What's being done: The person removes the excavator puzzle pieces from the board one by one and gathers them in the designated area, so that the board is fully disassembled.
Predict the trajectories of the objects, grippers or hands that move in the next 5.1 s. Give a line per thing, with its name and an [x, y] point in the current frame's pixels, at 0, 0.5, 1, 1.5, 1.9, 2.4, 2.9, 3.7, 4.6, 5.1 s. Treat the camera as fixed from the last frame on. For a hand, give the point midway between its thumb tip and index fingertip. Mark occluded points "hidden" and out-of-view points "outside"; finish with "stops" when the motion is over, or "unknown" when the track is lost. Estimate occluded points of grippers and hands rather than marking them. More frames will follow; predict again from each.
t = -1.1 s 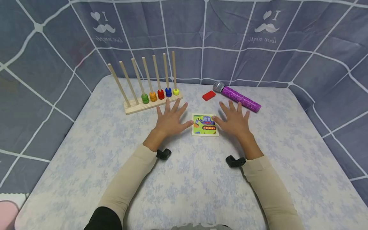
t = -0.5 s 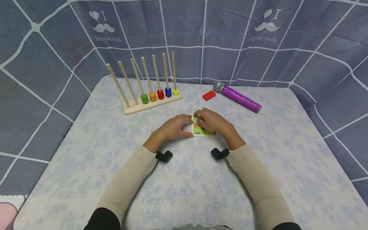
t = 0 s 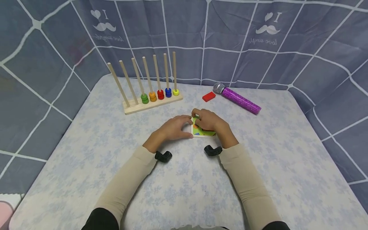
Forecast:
green top-left corner puzzle piece: [195, 119] [194, 120] [195, 118] [197, 117] [199, 116] [224, 108] [238, 116] [240, 119] stops
right hand: [193, 119] [192, 119] [191, 118] [194, 119] [193, 116] [219, 110] [232, 117] [202, 117] [202, 121] [201, 123]

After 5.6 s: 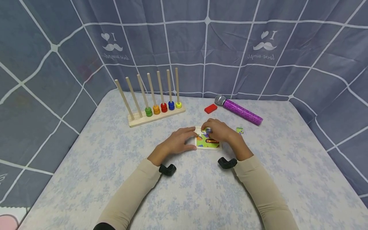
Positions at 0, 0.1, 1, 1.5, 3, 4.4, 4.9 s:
green and blue top-edge puzzle piece: [208, 130] [208, 130] [237, 119] [252, 132] stops
green and blue top-right corner puzzle piece: [215, 131] [215, 131] [215, 131] [215, 131] [215, 131] [215, 130] [232, 123]
right hand: [203, 132] [203, 132] [238, 120] [251, 132] [218, 134] [211, 132] [228, 124]

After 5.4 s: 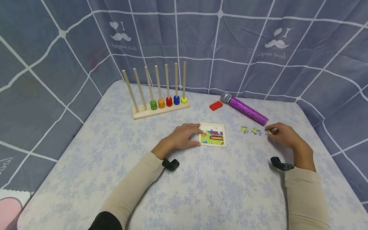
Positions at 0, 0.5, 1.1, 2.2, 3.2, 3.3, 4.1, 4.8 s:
green puzzle piece with orange bucket: [205, 135] [205, 135] [205, 135] [205, 135] [205, 133] [205, 133] [225, 125] [244, 144]
right hand: [265, 133] [265, 133] [259, 127] [202, 134] [200, 134] [200, 134] [223, 127] [242, 145]

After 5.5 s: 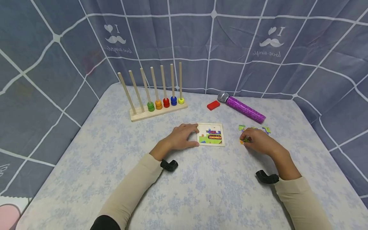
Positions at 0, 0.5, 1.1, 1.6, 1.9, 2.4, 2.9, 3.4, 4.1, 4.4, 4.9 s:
right hand: [241, 143] [241, 143] [218, 139] [210, 135] [209, 135] stops

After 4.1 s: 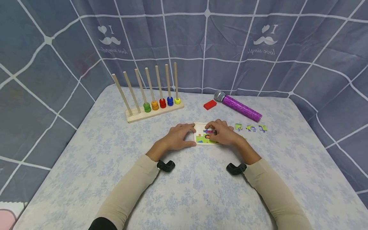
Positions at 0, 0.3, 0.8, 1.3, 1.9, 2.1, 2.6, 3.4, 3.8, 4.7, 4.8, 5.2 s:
purple and red center puzzle piece: [208, 134] [208, 133] [208, 132] [207, 132] [208, 132] [210, 131] [214, 126] [257, 137] [254, 139] stops
right hand: [205, 133] [205, 133] [205, 132] [205, 133] [206, 131] [207, 130] [215, 125] [259, 138] [256, 139] [217, 132] [210, 133] [211, 135]

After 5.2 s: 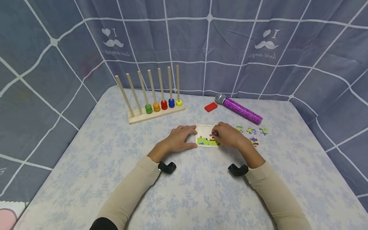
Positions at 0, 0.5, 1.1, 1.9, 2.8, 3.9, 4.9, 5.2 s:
purple and red right-edge puzzle piece: [214, 136] [214, 135] [215, 135] [232, 126] [265, 141] hidden [266, 141] [266, 141]
right hand: [212, 137] [212, 136] [212, 136] [229, 127] [265, 143] [250, 135] [202, 143] [203, 143]

